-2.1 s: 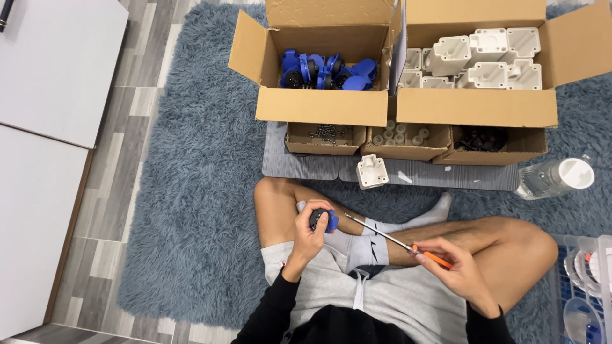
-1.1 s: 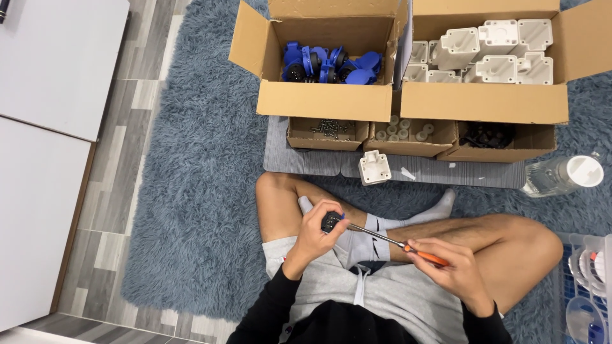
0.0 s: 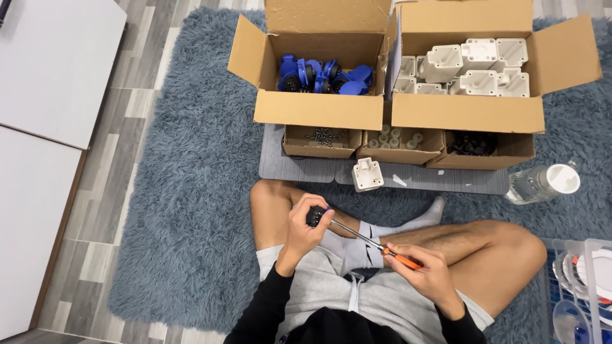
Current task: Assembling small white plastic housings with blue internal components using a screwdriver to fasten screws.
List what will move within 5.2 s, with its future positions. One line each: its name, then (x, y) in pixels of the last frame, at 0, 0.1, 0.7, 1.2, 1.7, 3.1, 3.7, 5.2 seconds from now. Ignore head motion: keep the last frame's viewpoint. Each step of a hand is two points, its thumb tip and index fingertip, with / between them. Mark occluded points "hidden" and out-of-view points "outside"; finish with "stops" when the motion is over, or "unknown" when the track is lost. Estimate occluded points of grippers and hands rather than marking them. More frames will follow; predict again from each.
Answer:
orange-handled screwdriver: (385, 250) (385, 251) (380, 254) (375, 260) (374, 259) (374, 268) (377, 269) (394, 269)
blue and black socket insert: (317, 216) (316, 215) (317, 216) (315, 217) (311, 219) (311, 224) (311, 227) (337, 230)
left hand: (331, 213)/(326, 209) (330, 212)/(325, 208) (332, 211)/(326, 212) (333, 212)/(326, 212) (326, 213)/(322, 212) (325, 217)/(320, 219) (324, 222)/(320, 223) (351, 222)/(344, 224)
right hand: (390, 264)/(390, 248) (390, 264)/(390, 249) (383, 262)/(384, 251) (383, 263)/(375, 259) (377, 269)/(374, 258) (378, 280)/(380, 272) (382, 282)/(384, 271) (403, 275)/(396, 267)

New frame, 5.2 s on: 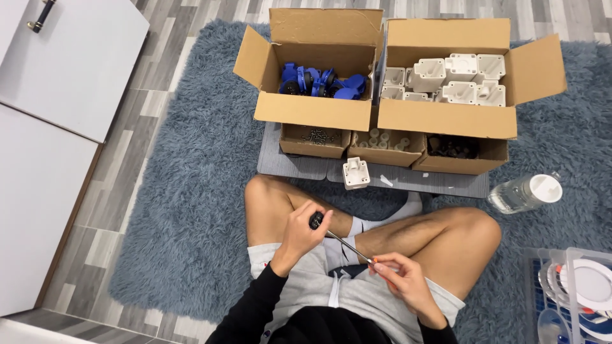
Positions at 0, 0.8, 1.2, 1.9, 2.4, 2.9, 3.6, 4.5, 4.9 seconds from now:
orange-handled screwdriver: (371, 263) (369, 259) (375, 258) (372, 247) (375, 241) (368, 229) (356, 208) stops
blue and black socket insert: (317, 220) (315, 210) (311, 211) (315, 200) (309, 205) (332, 223) (351, 232) (352, 234) (352, 240)
left hand: (330, 213)/(324, 214) (331, 207)/(323, 205) (328, 204)/(319, 204) (332, 199)/(322, 199) (322, 199)/(317, 201) (347, 235)/(342, 210) (350, 220)/(362, 222) (348, 221)/(361, 226) (343, 221)/(358, 228)
right hand: (379, 269)/(373, 261) (372, 269)/(373, 258) (372, 265)/(377, 255) (370, 254)/(372, 246) (376, 251)/(374, 236) (368, 249)/(364, 239) (345, 251)/(357, 218) (346, 247)/(356, 218) (343, 256)/(356, 223)

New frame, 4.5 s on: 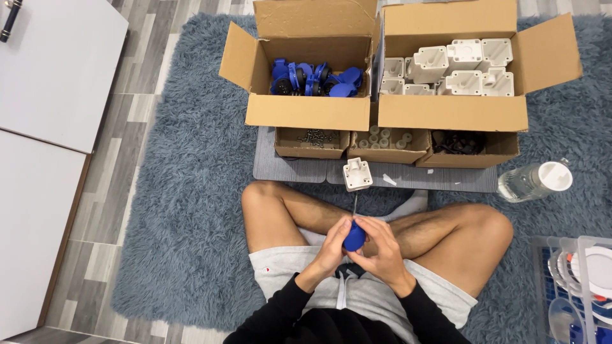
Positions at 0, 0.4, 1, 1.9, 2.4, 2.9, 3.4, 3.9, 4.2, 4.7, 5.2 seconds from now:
left hand: (348, 222)/(362, 226) (343, 222)/(360, 228) (347, 223)/(360, 236) (346, 231)/(365, 235) (360, 253)/(366, 226) (364, 247)/(364, 216) (365, 250)/(365, 219) (359, 242)/(364, 222) (363, 251)/(365, 224) (360, 246)/(364, 228) (358, 241)/(361, 216)
right hand: (348, 249)/(356, 220) (345, 258)/(356, 225) (382, 239)/(370, 234) (351, 265)/(361, 233) (367, 262)/(378, 229) (375, 245)/(376, 231) (375, 244)/(377, 223) (372, 249)/(374, 228) (374, 243)/(373, 223) (377, 243)/(373, 224) (369, 247)/(370, 227)

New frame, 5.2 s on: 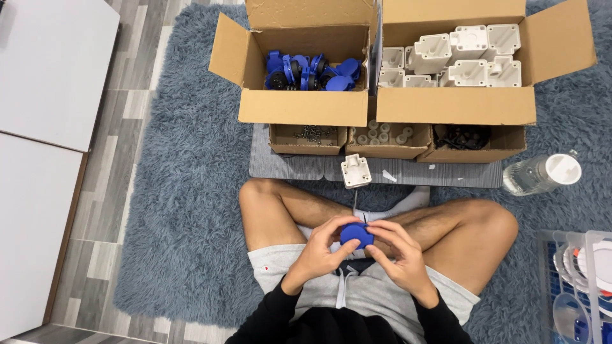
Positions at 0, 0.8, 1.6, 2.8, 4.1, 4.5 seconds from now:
blue and black socket insert: (356, 235) (358, 233) (359, 234) (352, 234) (293, 80) (293, 89)
left hand: (356, 245)/(358, 218) (357, 250)/(358, 228) (359, 254)/(359, 228) (353, 247)/(353, 215) (310, 84)/(307, 68) (351, 121)/(350, 106)
right hand: (368, 249)/(368, 228) (372, 244)/(371, 219) (370, 244)/(368, 221) (368, 246)/(364, 230) (457, 196)/(481, 211) (457, 196)/(479, 209)

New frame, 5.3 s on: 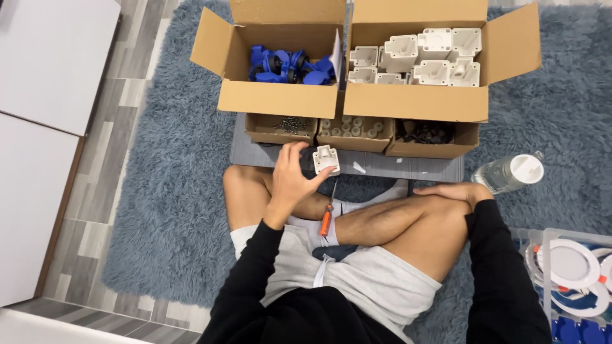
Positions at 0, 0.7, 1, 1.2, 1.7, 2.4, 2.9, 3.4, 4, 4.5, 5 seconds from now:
right hand: (412, 191)/(416, 192) (414, 185)/(432, 179) (411, 183)/(440, 193) (399, 190)/(428, 197) (349, 177)/(352, 158) (331, 164)/(327, 161) stops

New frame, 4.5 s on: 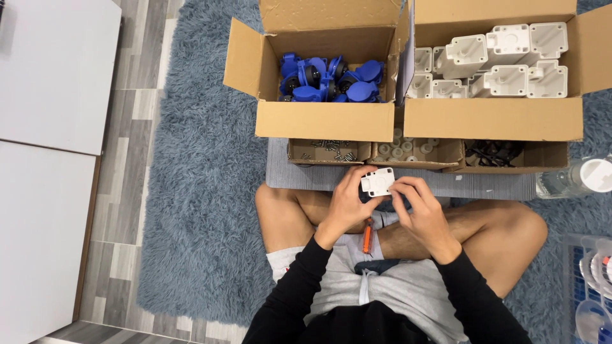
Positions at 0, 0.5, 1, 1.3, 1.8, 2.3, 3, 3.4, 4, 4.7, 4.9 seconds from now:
white plastic housing: (378, 183) (377, 181) (377, 180) (378, 180) (377, 179) (376, 179) (370, 182) (371, 184) (371, 187) (368, 225) (359, 224)
left hand: (383, 199)/(377, 168) (382, 197)/(376, 168) (382, 196)/(375, 167) (382, 196)/(375, 167) (382, 195)/(375, 166) (383, 196)/(375, 166) (379, 194)/(373, 167) (379, 195)/(376, 167) (380, 197)/(375, 169) (378, 229)/(376, 201) (366, 231)/(359, 201)
right hand: (394, 191)/(392, 190) (394, 192)/(393, 191) (392, 191)/(392, 190) (392, 191)/(392, 190) (394, 190)/(393, 189) (387, 184)/(387, 183) (377, 173)/(375, 172) (378, 174)/(377, 173) (379, 175)/(378, 175) (412, 185)/(413, 186) (406, 192)/(409, 185)

